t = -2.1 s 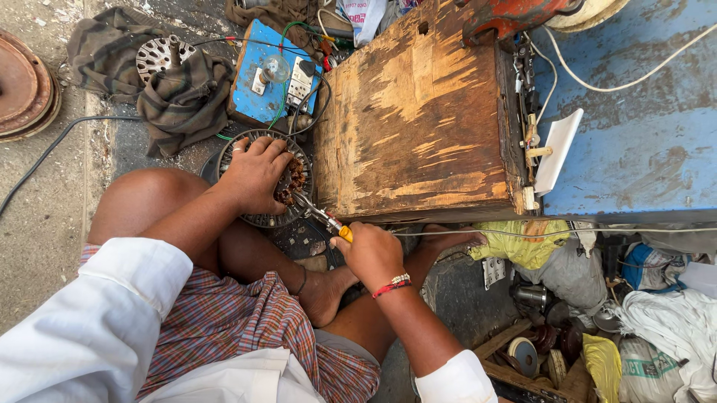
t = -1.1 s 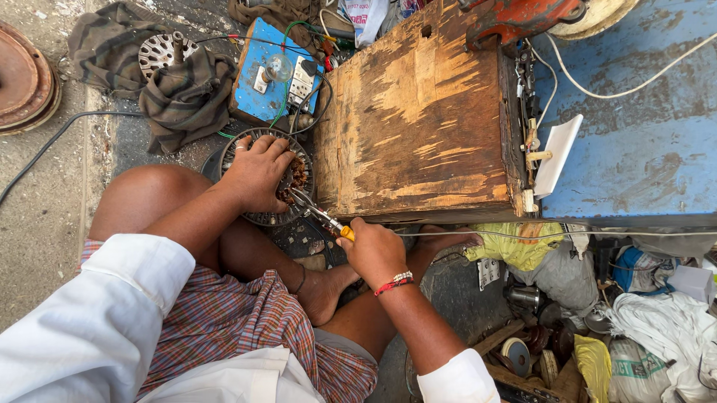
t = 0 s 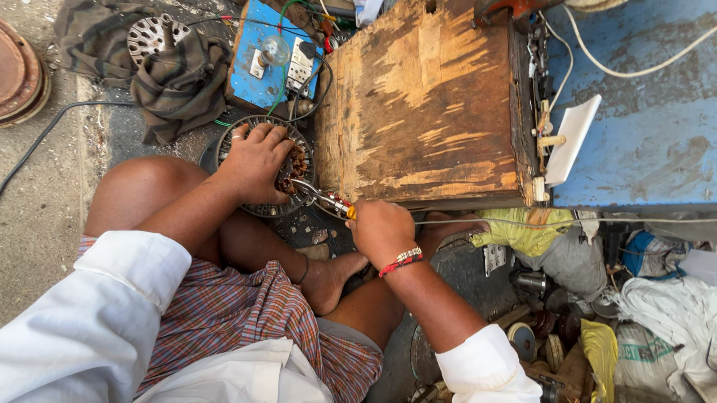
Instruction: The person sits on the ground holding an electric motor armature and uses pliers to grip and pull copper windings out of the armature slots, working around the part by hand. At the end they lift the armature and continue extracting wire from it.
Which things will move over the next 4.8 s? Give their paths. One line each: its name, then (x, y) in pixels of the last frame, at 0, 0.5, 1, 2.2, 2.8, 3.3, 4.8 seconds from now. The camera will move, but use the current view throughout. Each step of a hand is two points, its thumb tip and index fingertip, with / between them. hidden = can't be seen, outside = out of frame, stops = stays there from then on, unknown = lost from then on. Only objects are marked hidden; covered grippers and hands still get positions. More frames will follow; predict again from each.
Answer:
pliers with yellow and red handles: (334, 201) (333, 206) (324, 215) (325, 208) (322, 198) (319, 203) (338, 176)
left hand: (281, 201)/(288, 140) (279, 202)/(288, 141) (274, 204)/(287, 145) (282, 196)/(291, 138) (277, 189)/(289, 133) (274, 193)/(285, 137) (292, 183)/(288, 126)
right hand: (347, 225)/(362, 218) (341, 226)/(361, 221) (325, 228)/(339, 221) (326, 218)/(344, 218) (323, 210)/(342, 212) (320, 215)/(336, 211) (353, 189)/(371, 180)

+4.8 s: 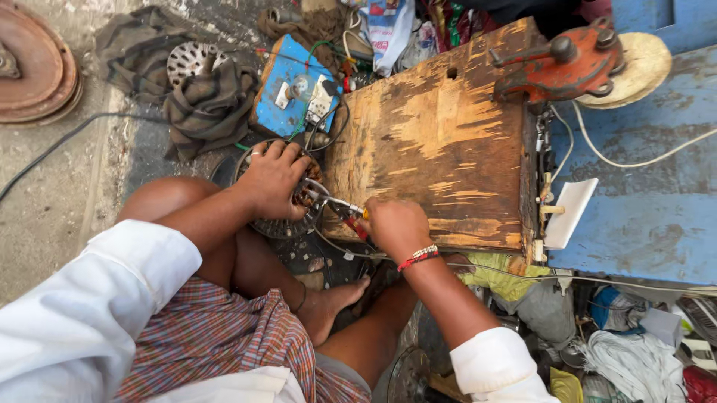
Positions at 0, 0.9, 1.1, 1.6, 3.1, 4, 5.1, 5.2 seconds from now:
pliers with yellow and red handles: (347, 210) (335, 226) (335, 226) (337, 227) (351, 217) (340, 250) (336, 215) (345, 219)
motor armature with copper windings: (287, 186) (281, 183) (281, 183) (281, 183) (285, 186) (292, 203) stops
left hand: (301, 212)/(305, 157) (334, 242)/(334, 224) (341, 230)/(352, 232) (339, 223)/(357, 230) (301, 222)/(305, 160) (300, 240)/(315, 184) stops
right hand: (360, 225)/(378, 218) (341, 251)/(356, 239) (344, 254)/(360, 237) (353, 259)/(358, 238) (379, 245)/(384, 236) (341, 270)/(353, 250) (351, 212)/(361, 216) (366, 225)/(371, 223)

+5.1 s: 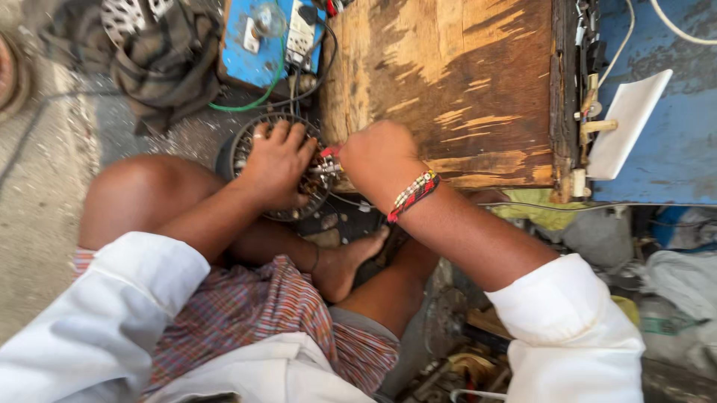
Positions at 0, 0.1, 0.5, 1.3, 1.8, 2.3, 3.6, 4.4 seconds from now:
pliers with yellow and red handles: (334, 167) (345, 170) (346, 205) (351, 173) (352, 193) (347, 170) (333, 234) hidden
motor armature with copper windings: (286, 163) (286, 166) (285, 163) (289, 165) (287, 163) (292, 162) (250, 148) (300, 177)
left hand: (303, 199)/(313, 136) (304, 201)/(311, 138) (303, 198)/(306, 133) (306, 197)/(308, 132) (303, 199)/(306, 134) (305, 195)/(308, 126) (265, 157)/(247, 105) (275, 145)/(293, 145)
right hand: (350, 161)/(364, 164) (369, 173)/(376, 171) (348, 219)/(364, 202) (382, 171)/(379, 161) (358, 210)/(375, 203) (369, 178)/(373, 173) (332, 252)/(343, 232) (321, 159)/(315, 156)

